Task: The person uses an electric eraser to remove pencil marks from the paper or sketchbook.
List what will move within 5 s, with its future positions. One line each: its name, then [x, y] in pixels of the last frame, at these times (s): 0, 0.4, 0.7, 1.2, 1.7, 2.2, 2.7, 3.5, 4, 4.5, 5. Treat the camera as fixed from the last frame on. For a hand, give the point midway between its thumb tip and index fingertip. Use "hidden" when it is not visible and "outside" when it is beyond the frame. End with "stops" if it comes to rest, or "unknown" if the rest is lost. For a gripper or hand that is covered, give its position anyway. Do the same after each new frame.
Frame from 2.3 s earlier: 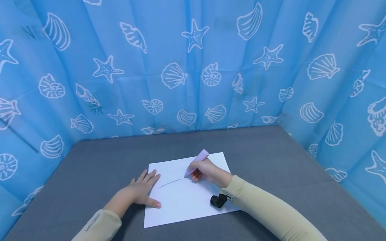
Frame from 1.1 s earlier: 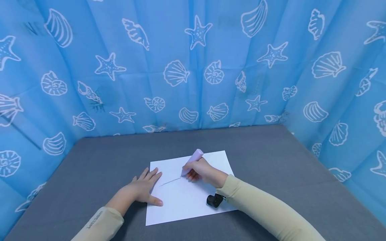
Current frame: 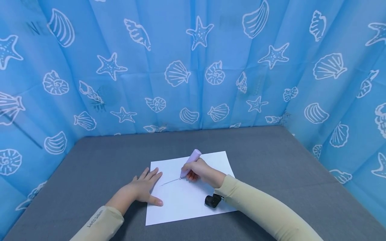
lavender electric eraser: [191, 163] [191, 163] [192, 162] [196, 162] [193, 161] [192, 161] [202, 159] [192, 161] stops
right hand: [187, 169] [187, 169] [188, 170] [191, 169] [190, 168] [190, 168] [198, 166] [188, 169] [186, 169] stops

